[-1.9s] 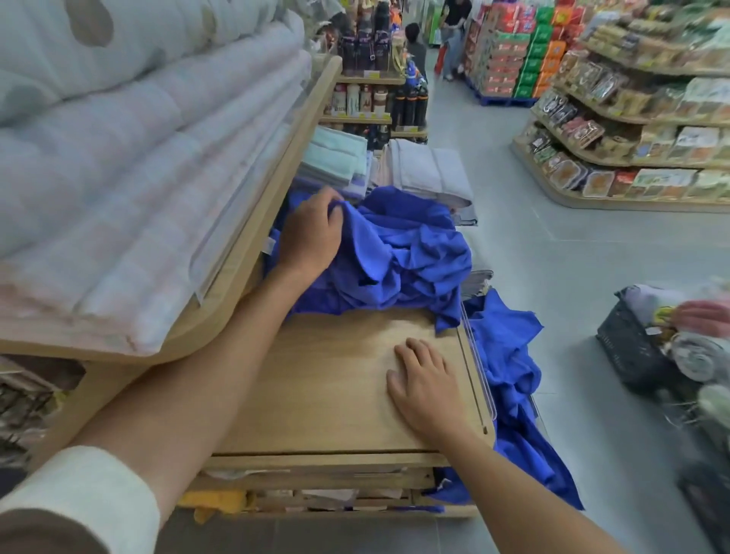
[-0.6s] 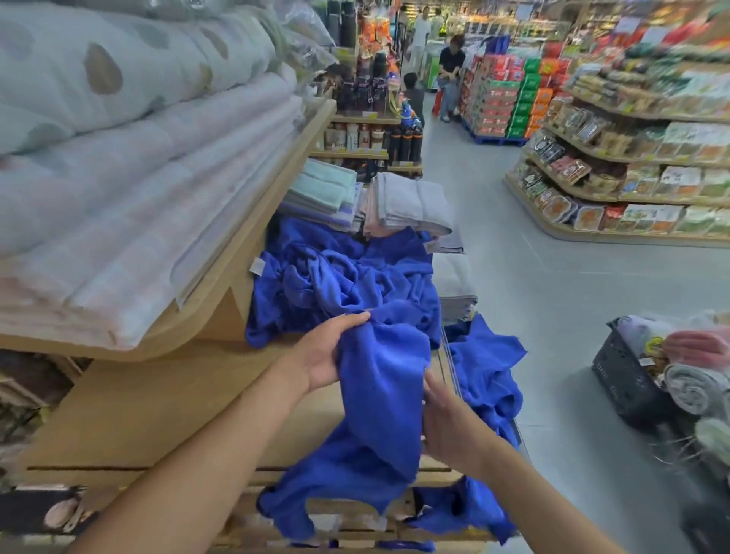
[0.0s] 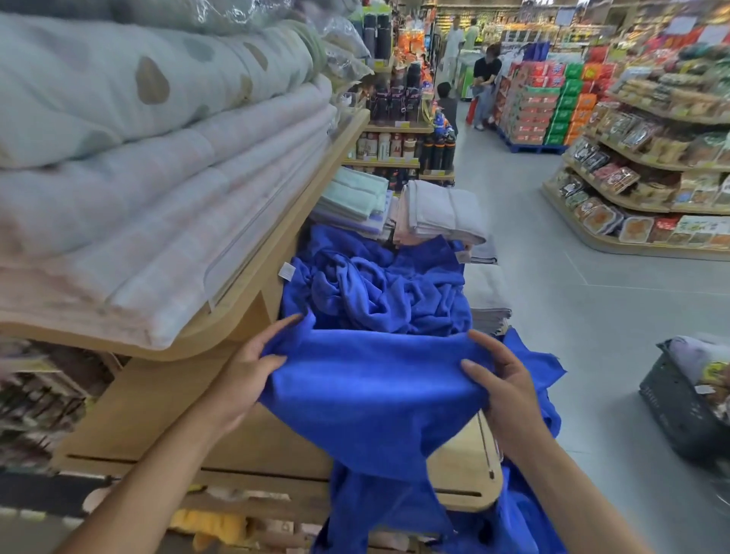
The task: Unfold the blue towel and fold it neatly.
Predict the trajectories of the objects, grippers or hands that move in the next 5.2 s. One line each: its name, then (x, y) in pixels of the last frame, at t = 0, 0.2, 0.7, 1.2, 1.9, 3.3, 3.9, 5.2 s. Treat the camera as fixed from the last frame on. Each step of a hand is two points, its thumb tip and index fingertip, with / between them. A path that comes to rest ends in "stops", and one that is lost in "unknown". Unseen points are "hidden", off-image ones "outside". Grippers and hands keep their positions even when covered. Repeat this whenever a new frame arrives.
blue towel: (376, 406) (387, 375) (417, 389) (415, 385) (406, 396) (394, 398) (397, 378) (397, 410)
left hand: (290, 361)/(307, 318) (293, 354)/(302, 288) (331, 318)/(314, 288) (362, 411)/(365, 392) (356, 452)/(357, 445) (299, 473)/(326, 465) (306, 368)/(306, 390) (381, 291)/(388, 301)
right hand: (458, 364)/(468, 331) (483, 325)/(478, 281) (457, 327)/(462, 300) (389, 420)/(392, 414) (407, 412)/(399, 414) (368, 453)/(362, 434) (407, 414)/(400, 410) (395, 346)/(387, 337)

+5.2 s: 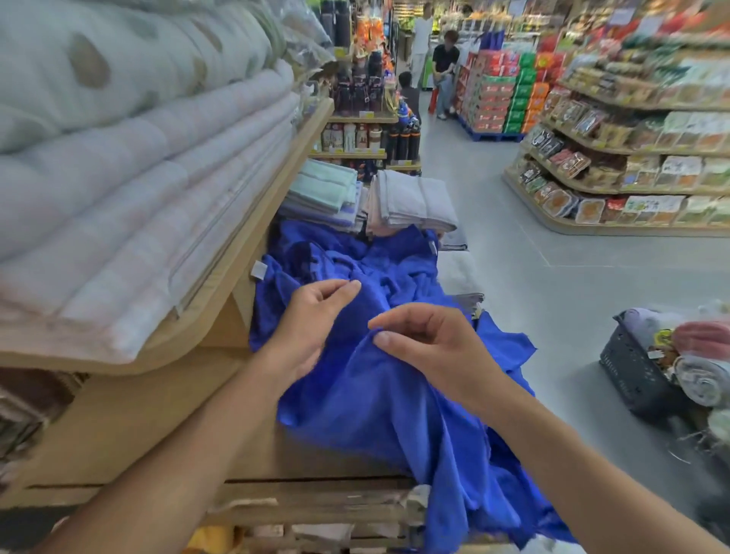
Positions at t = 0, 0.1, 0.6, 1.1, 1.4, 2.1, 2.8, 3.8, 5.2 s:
blue towel: (382, 400) (387, 403) (378, 384) (373, 303) (382, 238) (400, 209) (356, 488) (344, 375) (335, 419)
left hand: (359, 282)/(365, 291) (365, 294)/(373, 306) (369, 289)/(375, 289) (415, 90)/(423, 112) outside outside (146, 355)/(176, 351) (219, 297)/(224, 290) (292, 413)/(283, 375)
right hand: (377, 336)/(368, 328) (378, 321)/(375, 315) (384, 289)/(399, 307) (432, 262)/(444, 269) (462, 250)/(470, 256) (587, 223)/(583, 200) (554, 363)/(536, 350) (429, 273)/(433, 277) (356, 407)/(382, 371)

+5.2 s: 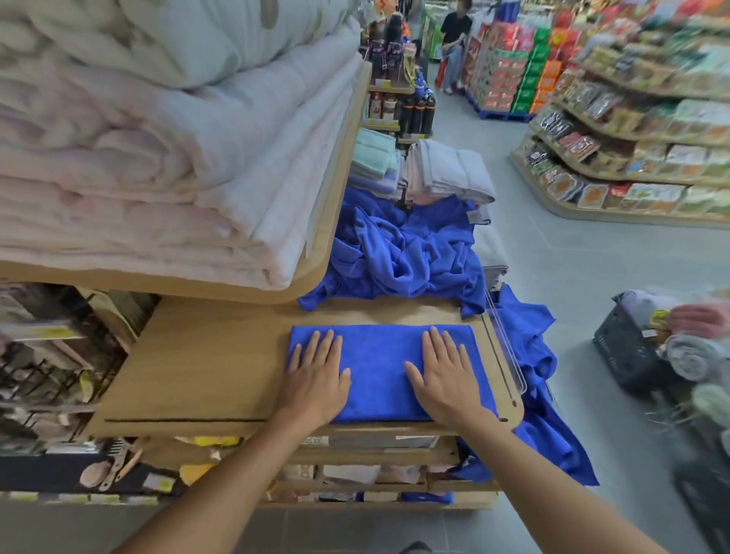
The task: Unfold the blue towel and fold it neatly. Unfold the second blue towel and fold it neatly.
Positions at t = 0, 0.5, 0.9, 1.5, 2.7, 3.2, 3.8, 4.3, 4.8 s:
blue towel: (386, 371) (381, 372) (386, 371) (387, 370) (308, 373) (337, 371) (243, 356) (168, 355) (169, 356)
left hand: (346, 365)/(335, 331) (351, 358)/(338, 326) (354, 356)/(339, 323) (383, 363)/(370, 328) (265, 345)/(273, 318) (333, 358)/(330, 325) (276, 351)/(275, 320) (206, 345)/(208, 317) (346, 344)/(345, 324)
right hand: (408, 360)/(427, 330) (402, 355)/(417, 326) (460, 365)/(482, 347) (452, 347)/(456, 350) (331, 332)/(332, 319) (368, 339)/(372, 321) (387, 346)/(395, 327) (386, 347)/(393, 330) (391, 304)/(399, 286)

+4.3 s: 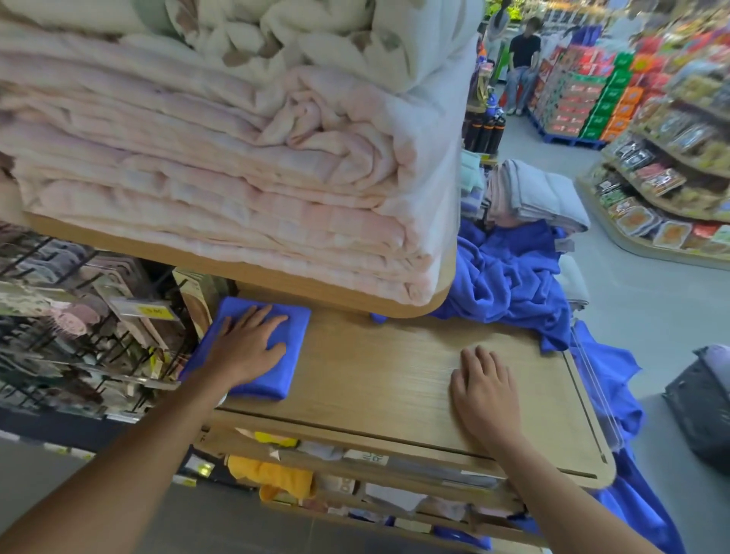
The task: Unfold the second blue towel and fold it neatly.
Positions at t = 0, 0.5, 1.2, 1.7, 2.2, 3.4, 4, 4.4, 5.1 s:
blue towel: hidden (480, 275) (503, 285) (449, 409) (437, 415) (511, 307) (482, 375) (483, 367) (460, 374)
left hand: (281, 343)/(283, 315) (417, 363)/(415, 341) (383, 323)/(401, 322) (408, 353)/(412, 360) (315, 333)/(326, 326) (521, 383)/(521, 372) (426, 490)/(442, 448) (436, 444)/(431, 447) (410, 338)/(401, 344)
right hand: (459, 372)/(467, 355) (470, 327)/(479, 310) (515, 340)/(496, 327) (456, 361)/(445, 349) (503, 398)/(515, 405) (564, 350)/(562, 348) (530, 467)/(538, 472) (584, 412)/(573, 416) (502, 465)/(506, 473)

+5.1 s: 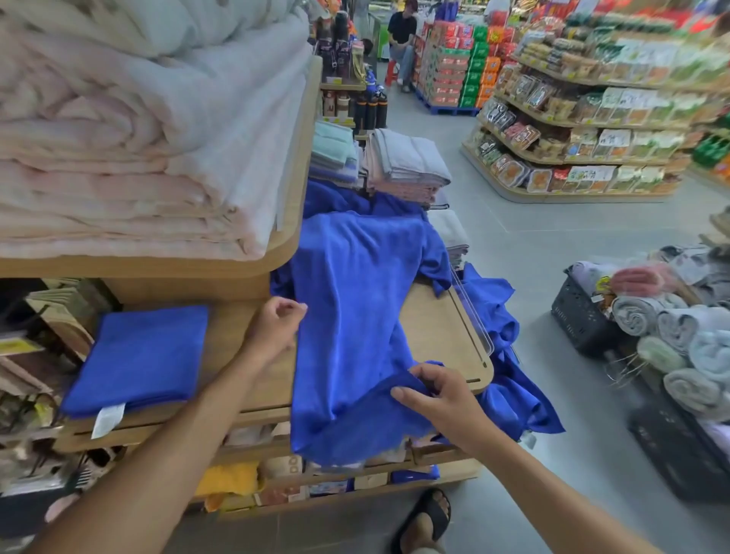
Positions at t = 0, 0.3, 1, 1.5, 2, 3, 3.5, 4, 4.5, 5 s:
blue towel: (354, 326) (359, 333) (356, 337) (350, 340) (357, 364) (394, 342) (462, 345) (464, 309) (485, 389) (432, 426)
left hand: (307, 307)/(300, 314) (312, 248)/(296, 254) (321, 311)/(322, 300) (306, 277)/(310, 270) (347, 298)/(354, 298) (378, 233)/(378, 256) outside/(421, 37) outside (250, 232)/(280, 258) (243, 330)/(263, 340)
right hand: (394, 389)/(398, 395) (406, 385)/(401, 399) (384, 382)/(374, 389) (364, 354)/(355, 354) (362, 314)/(360, 312) (401, 291)/(418, 292) (546, 285)/(492, 281) (573, 279)/(586, 281) (608, 268)/(617, 261) (546, 346)/(561, 340)

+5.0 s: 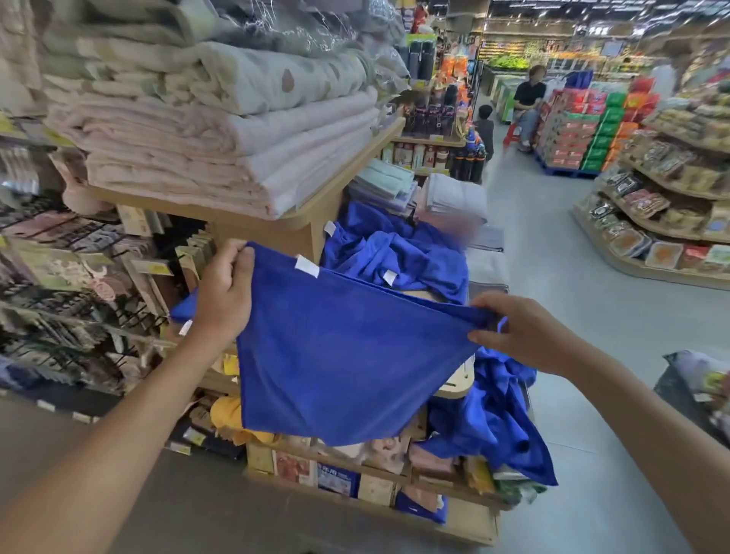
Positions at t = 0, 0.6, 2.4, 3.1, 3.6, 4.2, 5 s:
blue towel: (348, 348) (335, 353) (367, 322) (354, 327) (353, 325) (365, 344) (362, 338)
left hand: (248, 249)/(259, 260) (239, 273)/(247, 288) unknown
right hand: (471, 335)/(471, 324) (451, 350)/(441, 342) (442, 258)/(443, 257) (421, 379)/(418, 404) (433, 364)/(437, 385) (416, 287)/(412, 287) (422, 273)/(417, 271)

